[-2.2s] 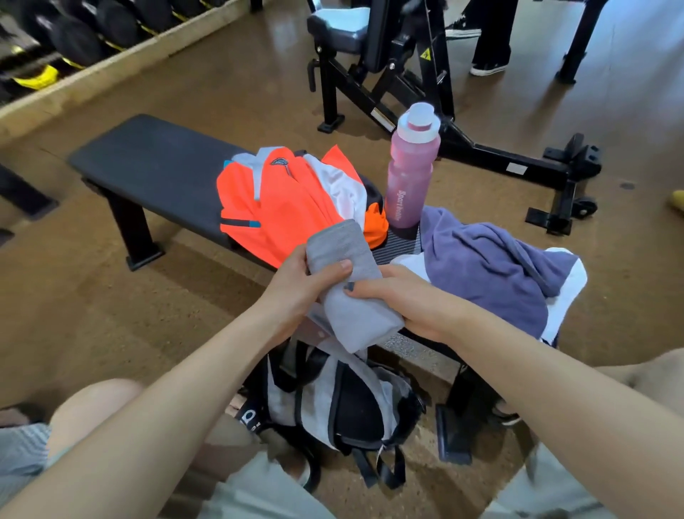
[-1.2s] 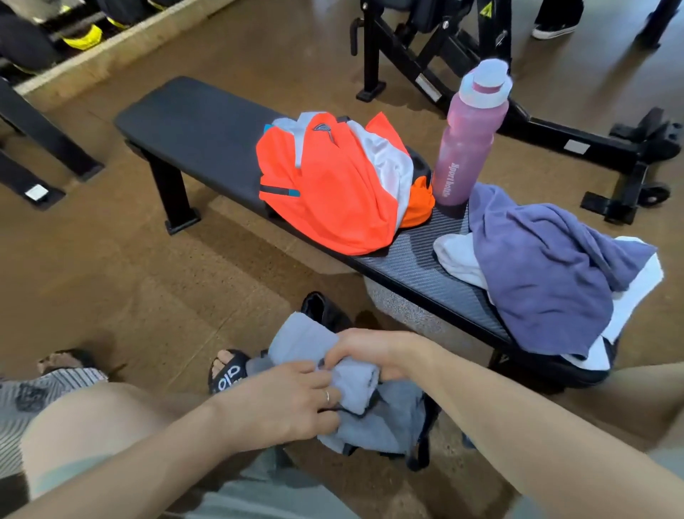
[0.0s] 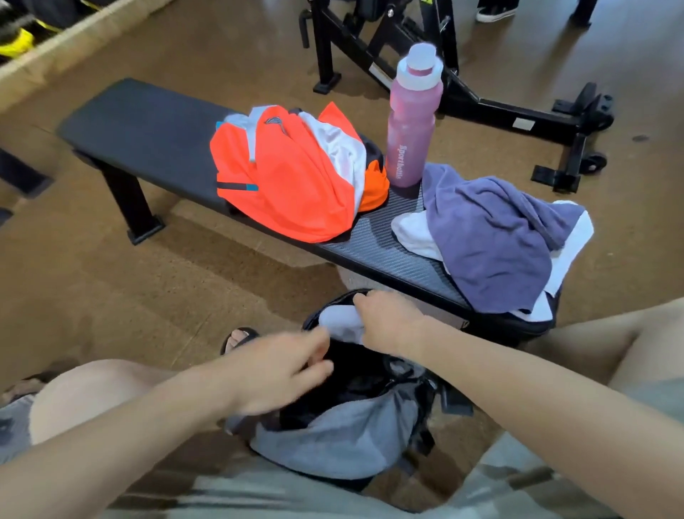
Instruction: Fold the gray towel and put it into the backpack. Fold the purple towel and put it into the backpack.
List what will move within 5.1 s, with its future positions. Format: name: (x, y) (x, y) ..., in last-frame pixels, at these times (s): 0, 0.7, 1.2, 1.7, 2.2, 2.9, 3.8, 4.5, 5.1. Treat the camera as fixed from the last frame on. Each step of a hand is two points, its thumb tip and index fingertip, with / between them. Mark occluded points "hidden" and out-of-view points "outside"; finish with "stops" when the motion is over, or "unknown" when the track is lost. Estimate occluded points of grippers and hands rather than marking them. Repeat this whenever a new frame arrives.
gray towel: (342, 323) (332, 378) (333, 369) (363, 379) stops
purple towel: (495, 235) (495, 235) (495, 235) (495, 235) (499, 217) (519, 202) (479, 216) (510, 175) (491, 146)
gray and black backpack: (340, 412) (328, 401) (341, 383) (412, 362) stops
left hand: (329, 368)/(311, 365) (316, 296)/(319, 287) (335, 282)/(335, 277) (386, 248)/(389, 246) (454, 245)/(450, 235) (531, 171)/(491, 147) (493, 182)/(475, 165) (470, 146)/(468, 127) (437, 68)/(435, 68)
right hand: (361, 326)/(363, 308) (356, 377)/(354, 359) (353, 368)/(340, 351) (409, 306)/(406, 310) (474, 251)/(482, 254) (560, 158)/(559, 155) (516, 143)/(520, 160) (606, 52)/(598, 77) (636, 62)/(623, 67)

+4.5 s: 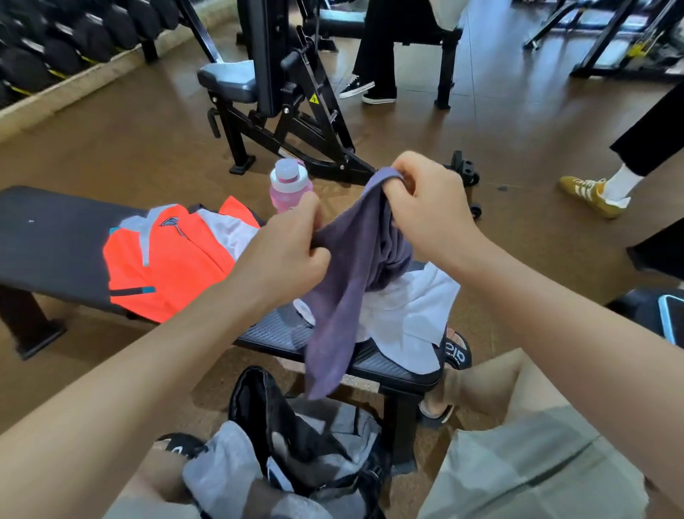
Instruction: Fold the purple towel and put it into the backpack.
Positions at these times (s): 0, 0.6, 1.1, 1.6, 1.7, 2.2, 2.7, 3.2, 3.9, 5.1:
purple towel: (353, 268) (336, 245) (356, 305) (357, 301) (358, 302) (352, 308) (340, 283) (331, 261) (335, 274) (338, 275)
left hand: (319, 247)/(315, 233) (279, 193)/(278, 193) (333, 245)/(340, 235) (346, 247)/(327, 245) (338, 249)/(325, 248) (324, 258)/(321, 259) (303, 261)/(293, 266) (273, 217)/(273, 217) (265, 263)/(251, 266) (250, 255)/(235, 269)
right hand: (395, 176)/(395, 192) (421, 178)/(415, 180) (371, 181)/(359, 187) (358, 211)/(355, 216) (357, 212)/(359, 213) (375, 222)/(376, 216) (409, 183)/(391, 166) (415, 171)/(395, 182) (442, 185)/(428, 177) (448, 189)/(444, 189)

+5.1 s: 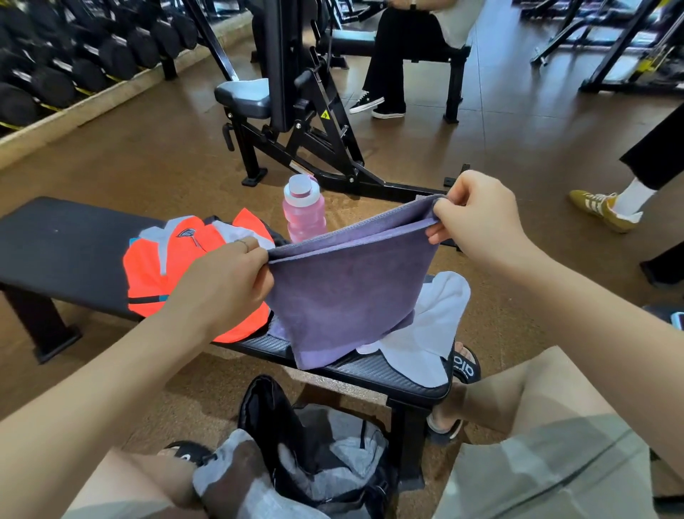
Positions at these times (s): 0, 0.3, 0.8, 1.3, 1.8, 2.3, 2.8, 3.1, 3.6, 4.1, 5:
purple towel: (348, 287) (343, 285) (345, 252) (338, 275) (345, 271) (349, 269) (352, 297) (353, 294) (361, 285) (380, 266) (339, 266)
left hand: (264, 267)/(249, 280) (259, 247)/(251, 252) (232, 199)/(227, 205) (231, 222)/(231, 227) (229, 220)/(227, 216) (238, 194)/(241, 190) (344, 205)/(321, 202) (334, 247)/(325, 236) (325, 260)/(328, 252) (298, 277)/(284, 284) (247, 228)/(238, 234)
right hand: (455, 205)/(452, 206) (447, 221)/(439, 211) (462, 175)/(462, 168) (449, 205)/(462, 212) (457, 194)/(475, 198) (468, 205)/(477, 201) (352, 238)/(344, 222) (361, 227)/(361, 216) (372, 197)/(356, 195) (449, 153)/(442, 148) (488, 183)/(467, 179)

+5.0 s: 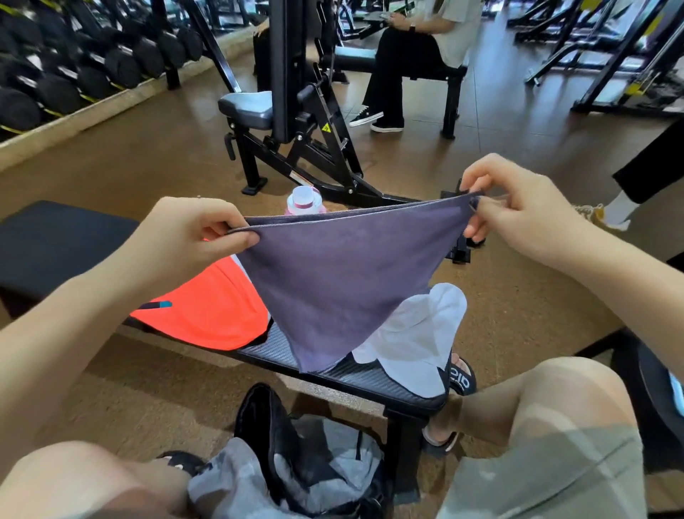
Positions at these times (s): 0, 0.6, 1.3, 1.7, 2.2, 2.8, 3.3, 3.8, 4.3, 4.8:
purple towel: (342, 276) (344, 270) (350, 273) (358, 300) (349, 319) (345, 308) (338, 287) (357, 263) (360, 273) (402, 219)
left hand: (254, 237)/(245, 242) (248, 223)/(245, 226) (223, 223)/(232, 221) (312, 234)/(333, 238) (373, 238)/(350, 254) (336, 242)/(327, 250) (285, 226)/(290, 228) (285, 197)/(295, 201) (292, 209)/(302, 205) (345, 171)/(355, 168)
right hand: (485, 199)/(466, 195) (471, 206)/(482, 212) (455, 212)/(453, 218) (406, 231)/(406, 228) (368, 243)/(349, 245) (393, 296)/(390, 292) (393, 259)/(403, 252) (396, 209)/(415, 202) (410, 226)/(423, 212) (456, 175)/(446, 166)

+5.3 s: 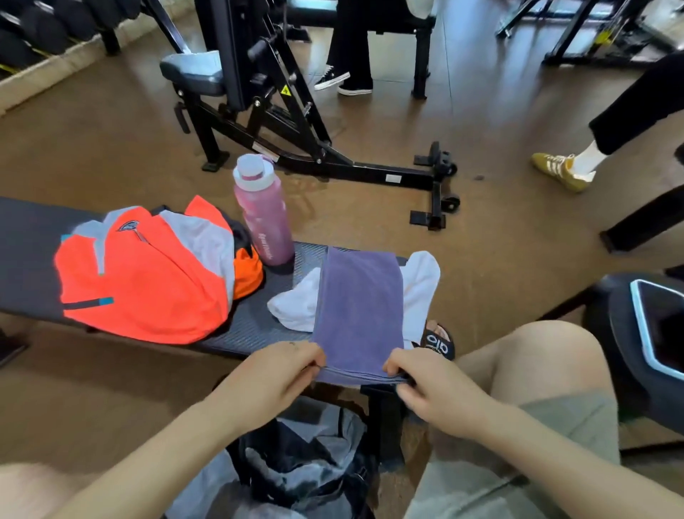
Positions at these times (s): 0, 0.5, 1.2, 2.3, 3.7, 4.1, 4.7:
purple towel: (360, 314) (362, 319) (359, 311) (360, 322) (359, 303) (363, 294) (365, 306)
left hand: (316, 370)/(320, 371) (331, 343)/(327, 338) (316, 292)/(309, 293) (307, 361)/(325, 354) (330, 319)/(310, 322) (339, 354)/(343, 323) (332, 315)/(328, 310)
right hand: (403, 382)/(394, 379) (414, 390)/(405, 380) (338, 359)/(331, 315) (387, 379)/(377, 372) (389, 349)/(383, 332) (385, 337)/(388, 335) (401, 319)/(399, 310)

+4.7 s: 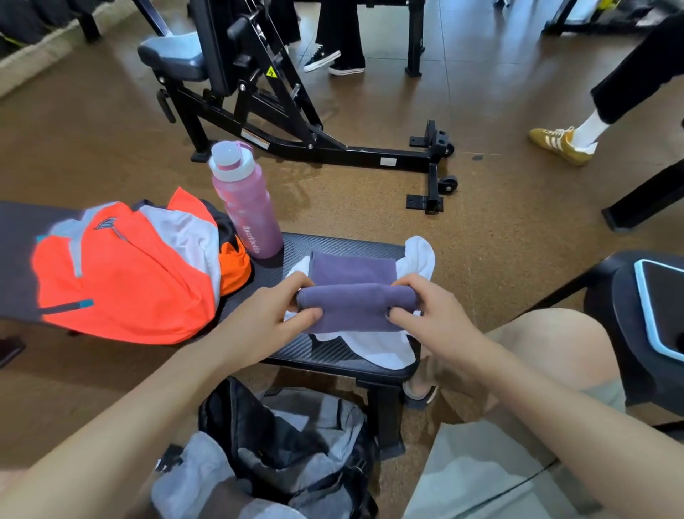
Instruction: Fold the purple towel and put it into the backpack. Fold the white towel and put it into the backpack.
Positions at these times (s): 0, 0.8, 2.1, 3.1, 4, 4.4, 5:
purple towel: (355, 300) (358, 323) (361, 333) (336, 347) (278, 381) (245, 413) hidden
gray and black backpack: (273, 455) (273, 455) (273, 455) (273, 455) (261, 496) (241, 513) (233, 486)
left hand: (320, 311)/(315, 305) (322, 334)/(312, 331) (329, 334)/(322, 327) (313, 373)/(322, 362) (203, 429)/(221, 374) (251, 385)/(252, 376) (262, 358)/(236, 361)
right hand: (393, 311)/(391, 302) (396, 344)/(395, 336) (385, 337)/(379, 325) (343, 320)/(374, 304) (272, 378)/(277, 359) (249, 423)/(247, 398) (280, 447)/(270, 407)

